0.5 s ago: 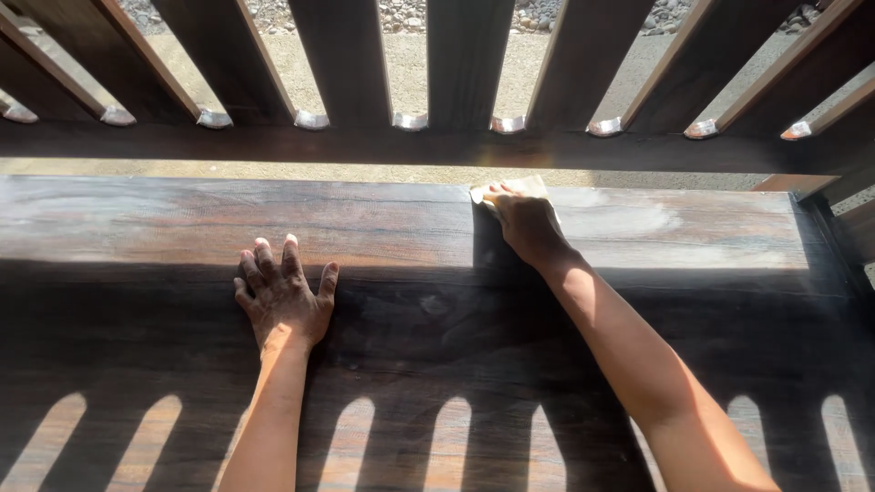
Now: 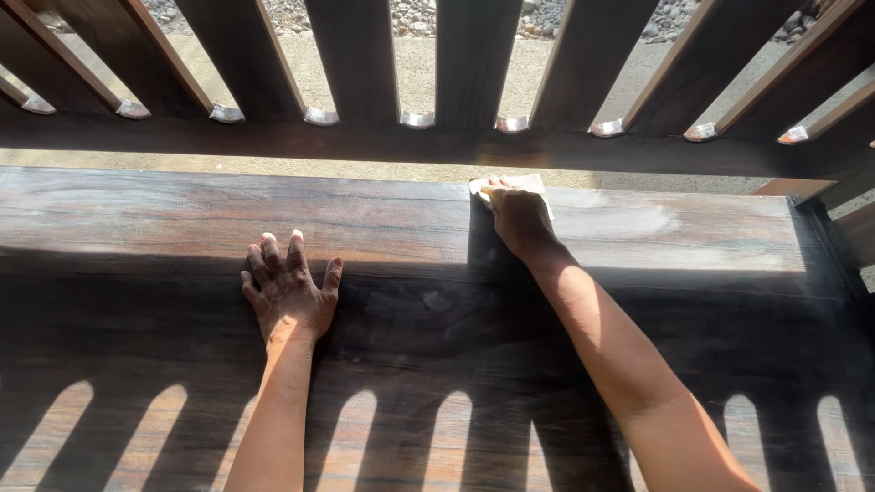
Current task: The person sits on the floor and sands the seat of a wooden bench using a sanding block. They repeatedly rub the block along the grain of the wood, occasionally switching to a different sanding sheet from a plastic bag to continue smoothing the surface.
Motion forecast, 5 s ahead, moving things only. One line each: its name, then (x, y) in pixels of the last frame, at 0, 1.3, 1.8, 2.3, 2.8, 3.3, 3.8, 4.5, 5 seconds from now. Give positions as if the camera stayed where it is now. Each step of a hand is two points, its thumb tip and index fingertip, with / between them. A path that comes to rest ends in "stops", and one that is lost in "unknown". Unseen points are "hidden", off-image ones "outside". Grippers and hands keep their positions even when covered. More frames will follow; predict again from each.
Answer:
folded pale yellow sandpaper: (517, 190) (550, 196) (463, 191) (539, 199) (581, 201) (468, 196) (458, 188) (390, 180) (473, 206)
right hand: (495, 206)/(488, 197) (535, 212)/(529, 206) (455, 208)/(443, 199) (526, 220)/(520, 206) (566, 221)/(554, 207) (472, 215)/(459, 206) (454, 205)/(441, 196) (372, 201)/(354, 189) (448, 232)/(432, 221)

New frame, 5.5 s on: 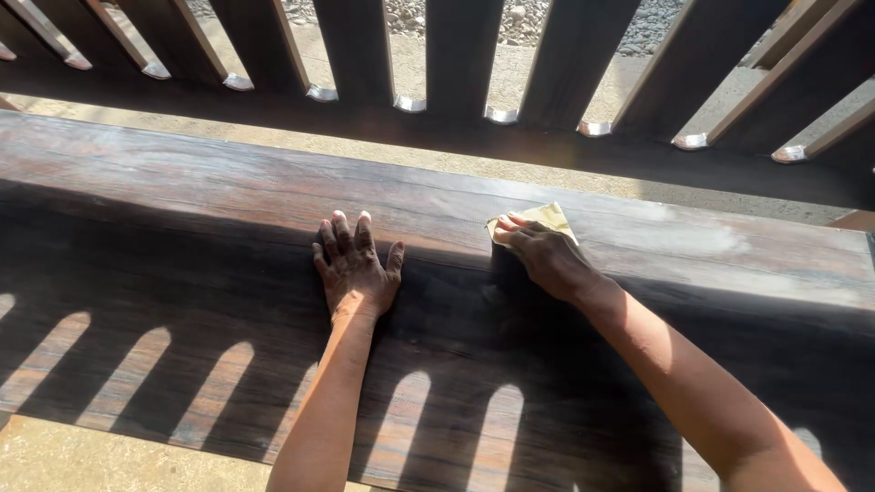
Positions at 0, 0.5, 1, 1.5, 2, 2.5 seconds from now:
folded pale yellow sandpaper: (536, 223) (507, 219) (512, 210) (496, 209) (546, 226) (607, 232)
right hand: (505, 243)/(490, 231) (480, 237)/(466, 226) (481, 220)/(473, 211) (469, 222)/(462, 204) (525, 242)/(517, 221) (583, 257)/(575, 232)

